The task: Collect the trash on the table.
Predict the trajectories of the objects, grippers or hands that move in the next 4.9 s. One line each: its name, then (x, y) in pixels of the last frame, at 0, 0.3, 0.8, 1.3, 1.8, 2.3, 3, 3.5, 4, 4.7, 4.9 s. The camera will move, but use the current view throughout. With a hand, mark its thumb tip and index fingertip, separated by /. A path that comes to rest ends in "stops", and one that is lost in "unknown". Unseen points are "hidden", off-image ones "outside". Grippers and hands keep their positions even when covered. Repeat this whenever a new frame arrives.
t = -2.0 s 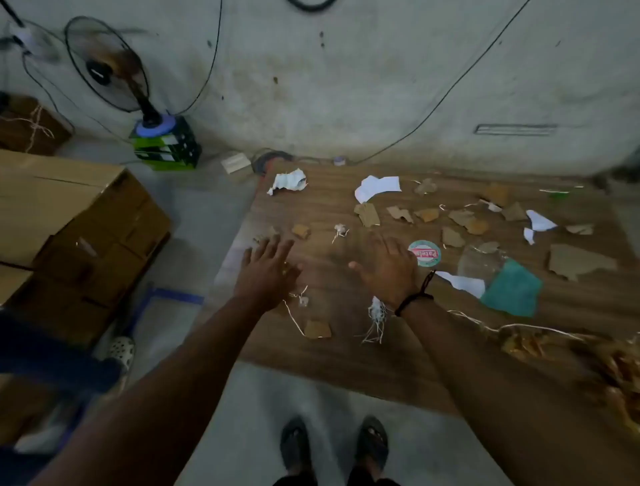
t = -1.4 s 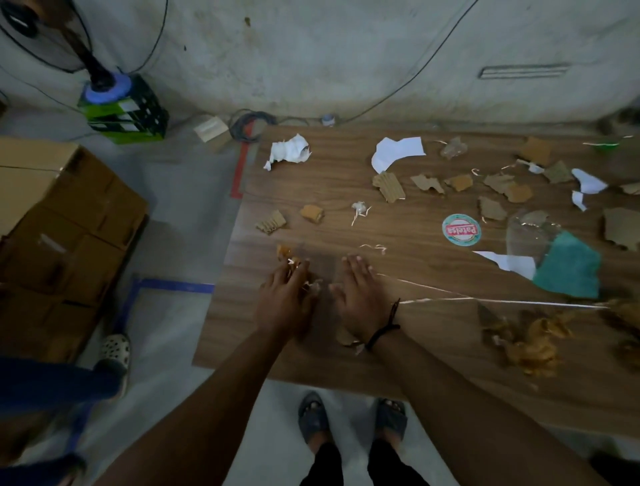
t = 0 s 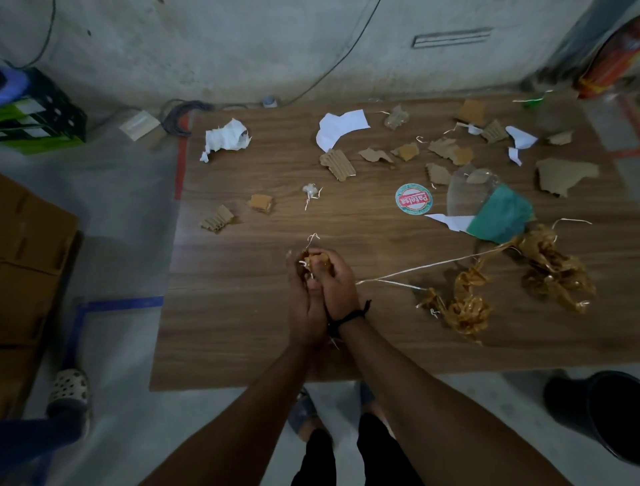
green plastic wrapper: (500, 214) (500, 214) (500, 214) (500, 214) (500, 214) (500, 214) (500, 214) (500, 214) (442, 207) hidden hidden
crumpled brown tape wad: (553, 266) (553, 266) (553, 266) (477, 277) (493, 263) (541, 245) (492, 277) (459, 294) (407, 261) (407, 253) (405, 229)
small crumpled brown tape: (463, 306) (463, 306) (453, 278) (444, 252) hidden hidden hidden hidden hidden hidden hidden
white string tangle: hidden hidden hidden hidden (524, 285) (506, 295) (543, 272) (493, 262) (417, 199) (434, 195) (455, 161)
large torn cardboard piece: (564, 174) (564, 174) (564, 174) (564, 174) (564, 174) (564, 174) (564, 174) (564, 174) (564, 174) (564, 174) (546, 178)
long white paper scrap: (453, 221) (453, 221) (453, 221) (453, 221) (453, 221) (453, 221) (453, 221) (453, 221) (411, 185) (403, 185) (415, 175)
clear plastic piece: (470, 190) (470, 190) (470, 190) (470, 190) (470, 190) (470, 190) (470, 190) (470, 190) (448, 163) hidden hidden
left hand: (313, 275)/(295, 253) (353, 278)/(340, 261) (387, 285)/(379, 265) (432, 245)/(432, 244) (526, 252)/(511, 242) (526, 249)/(507, 235) (545, 281)/(539, 214) (484, 262)/(484, 238) (425, 225)/(428, 190) (422, 217)/(421, 192) (459, 186)/(451, 173)
right hand: (313, 259)/(308, 253) (351, 239)/(328, 248) (442, 279)/(442, 268) (439, 248)/(437, 239) (561, 230)/(535, 233) (520, 255)/(544, 237) (552, 239)/(529, 238) (562, 210)/(536, 215) (446, 187)/(443, 175) (555, 154)/(519, 169) (565, 154)/(570, 146)

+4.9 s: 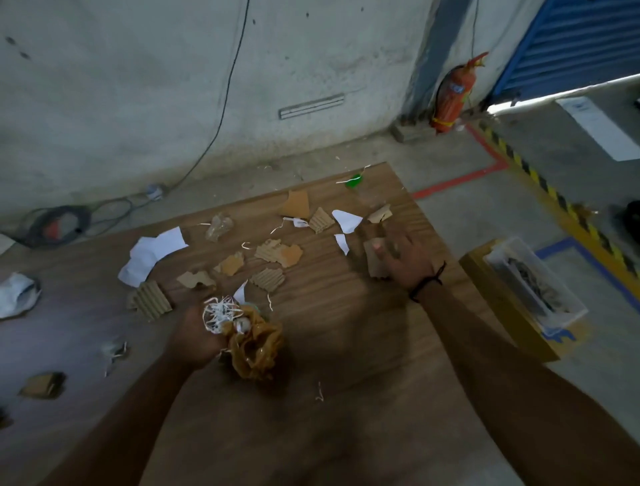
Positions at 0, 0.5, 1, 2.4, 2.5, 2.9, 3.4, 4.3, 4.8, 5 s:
crumpled brown tape wad: (255, 346) (339, 329) (360, 348) (395, 385) (394, 386) (398, 369) (380, 369) (377, 353) stops
white string tangle: (221, 315) (312, 291) (343, 297) (403, 322) (400, 321) (401, 320) (378, 323) (377, 335) stops
large torn cardboard piece: (378, 258) (329, 277) hidden hidden hidden hidden hidden hidden hidden hidden
long white paper scrap: (240, 293) (262, 314) (333, 345) stops
clear plastic piece: hidden hidden hidden (405, 300) (404, 298) (390, 293) (374, 286) stops
folded tan cardboard scrap: (380, 213) (380, 213) (380, 213) (380, 213) (380, 213) (380, 213) (380, 213) (380, 213) (363, 209) (354, 217)
left hand: (253, 325)/(250, 303) (336, 302)/(333, 291) (357, 298)/(359, 298) (399, 322)/(400, 305) (397, 322)/(399, 306) (400, 319)/(400, 304) (373, 344)/(385, 301) (298, 283)/(305, 258) (277, 238)/(235, 214) (286, 241)/(260, 220)
right hand: (374, 243)/(385, 227) (327, 259)/(312, 264) (342, 293)/(346, 289) (413, 335)/(405, 314) (410, 335)/(403, 313) (422, 326)/(412, 301) (394, 330)/(391, 303) (413, 263)/(406, 238) (344, 216)/(362, 185) (334, 217)/(343, 192)

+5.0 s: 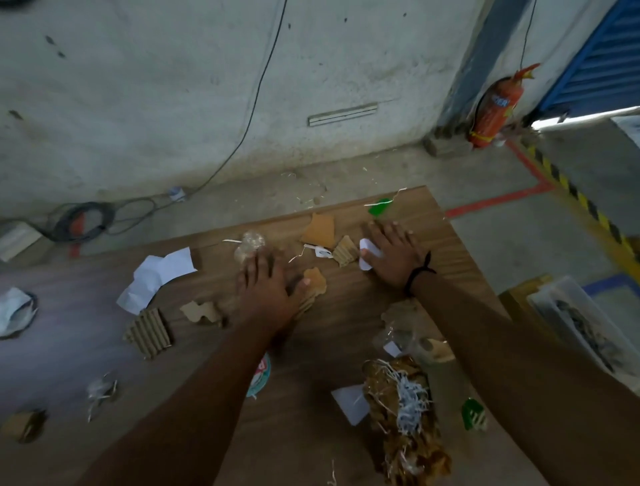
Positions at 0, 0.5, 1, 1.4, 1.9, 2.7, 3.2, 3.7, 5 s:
large torn white paper: (155, 278) (155, 278) (155, 278) (155, 278) (209, 286) (236, 315) (229, 335) (276, 363) hidden
ribbed cardboard piece: (149, 334) (149, 334) (149, 334) (149, 334) (149, 334) (149, 334) (220, 421) hidden hidden
wavy cardboard scrap: (201, 312) (201, 312) (201, 312) (201, 312) (224, 313) (266, 375) hidden hidden hidden
triangular white paper scrap: (367, 253) (338, 357) (338, 357) (338, 357) (338, 357) (338, 357) (326, 417) hidden hidden
orange-brown cardboard square: (319, 229) (319, 229) (342, 223) (327, 282) (289, 338) (289, 338) (269, 374) hidden hidden
small bright green scrap: (379, 207) (379, 207) (351, 238) (323, 270) hidden hidden (228, 370) hidden hidden
folded tan cardboard scrap: (385, 252) (354, 276) (354, 276) (354, 276) hidden hidden hidden hidden hidden
left hand: (304, 275)/(277, 246) (300, 257)/(292, 251) (341, 238)/(334, 219) (307, 272)/(324, 281) (204, 306)/(210, 289) (150, 355)/(147, 331) (185, 376)/(195, 347) (245, 392)/(267, 367) (405, 398)/(399, 358)
right hand: (362, 248)/(373, 219) (374, 222)/(373, 211) (334, 226)/(337, 213) (346, 270)/(331, 278) (289, 292)/(293, 272) (291, 295)/(291, 275) (253, 352)/(243, 352) (262, 390)/(262, 362) (424, 404)/(412, 373)

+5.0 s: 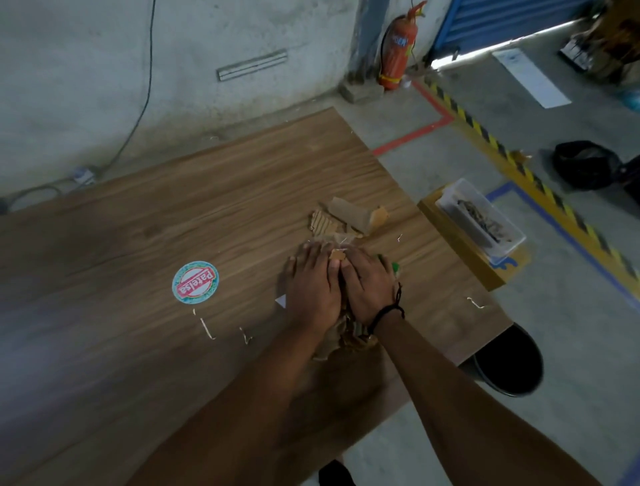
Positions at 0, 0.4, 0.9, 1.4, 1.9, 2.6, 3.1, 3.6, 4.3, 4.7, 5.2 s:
crumpled white paper: outside outside outside outside outside outside outside outside outside (21, 384) (31, 391)
small corrugated cardboard strip: outside outside outside outside outside outside outside (50, 429) stops
small folded brown cardboard: outside outside outside outside outside outside outside (84, 399) stops
flat brown cardboard scrap: (177, 485) (177, 485) (177, 485) (177, 485) (177, 485) (177, 485) (177, 485) (177, 485) (177, 485) (25, 453) (79, 433)
large torn white paper: hidden (338, 246) (287, 267) (289, 261) stops
orange-brown cardboard square: hidden hidden (307, 278) (285, 297) stops
left hand: (331, 259)/(326, 240) (336, 256)/(324, 230) (259, 249)/(269, 238) (92, 446)/(103, 408) outside outside outside outside outside outside outside
right hand: (346, 260)/(339, 249) (344, 256)/(345, 242) (314, 232)/(306, 212) outside/(165, 425) (7, 437)/(31, 354) outside outside (39, 283)/(79, 281) (136, 298)/(161, 279) (10, 405)/(47, 353) (210, 352)/(237, 313)

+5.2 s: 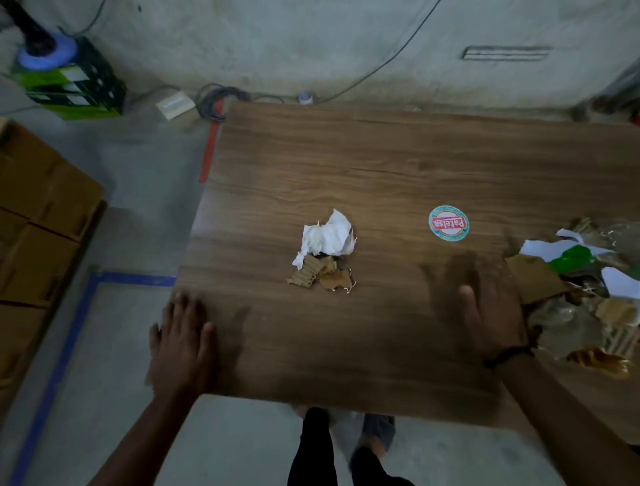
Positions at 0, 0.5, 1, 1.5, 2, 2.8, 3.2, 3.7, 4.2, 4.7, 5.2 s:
crumpled white paper: (328, 236) (328, 236) (328, 236) (328, 236) hidden hidden hidden (610, 272) (582, 282) (615, 276) (615, 276)
left hand: (207, 322)/(193, 302) (334, 316)/(327, 286) (386, 368)/(366, 315) (276, 243)/(265, 223) (330, 242)/(338, 232) outside (610, 280)/outside outside (615, 246)/(598, 254) (291, 273)/(294, 255) (295, 296)/(293, 269)
right hand: (464, 282)/(478, 266) (366, 300)/(368, 271) (373, 336)/(380, 311) (374, 205)/(375, 192) (343, 254)/(328, 250) outside (611, 279)/(584, 267) outside outside/(639, 234) (361, 248)/(353, 231) (339, 321)/(332, 318)

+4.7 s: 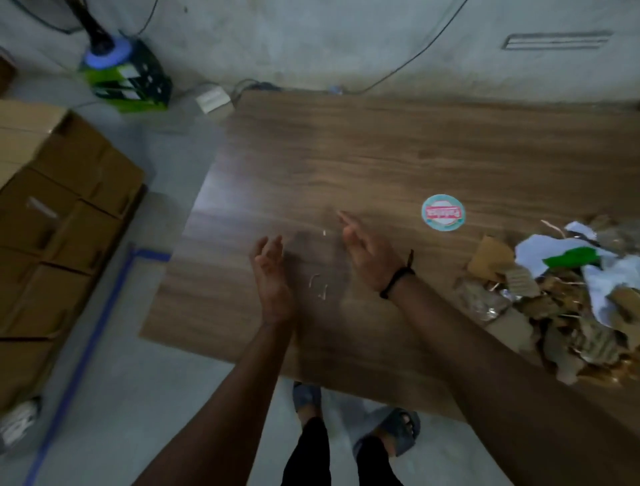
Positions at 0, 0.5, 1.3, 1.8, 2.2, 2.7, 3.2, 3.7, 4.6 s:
crumpled white paper: (612, 281) (612, 281) (612, 281) (612, 281) (612, 281) outside (606, 281) (618, 282) (589, 296)
large torn white paper: (545, 251) (545, 251) (545, 251) (545, 251) (545, 251) (545, 251) (588, 245) (574, 239) (591, 253)
crumpled brown tape wad: (606, 373) (606, 373) (606, 373) (606, 373) (606, 373) (606, 373) (595, 369) (606, 369) (560, 381)
orange-brown cardboard square: (490, 259) (490, 259) (490, 259) (490, 259) (490, 259) (490, 259) (513, 253) (536, 247) (557, 245)
small bright green scrap: (572, 259) (572, 259) (572, 259) (572, 259) (572, 259) (572, 259) hidden hidden (594, 277)
clear plastic piece: outside outside outside outside outside outside (630, 223) hidden hidden
left hand: (266, 245)/(275, 230) (279, 272)/(277, 245) (313, 260)/(335, 261) (498, 257)/(527, 263) (579, 308)/(598, 284) (595, 297)/(593, 283) (625, 285)/(583, 236) outside/(587, 270) (623, 306)/(564, 263)
right hand: (340, 227)/(339, 212) (314, 298)/(315, 298) (396, 259)/(401, 249) (582, 284)/(604, 276) (599, 305)/(590, 291) outside/(637, 273) outside/(639, 255) (618, 230)/(609, 199) (621, 286)/(599, 261)

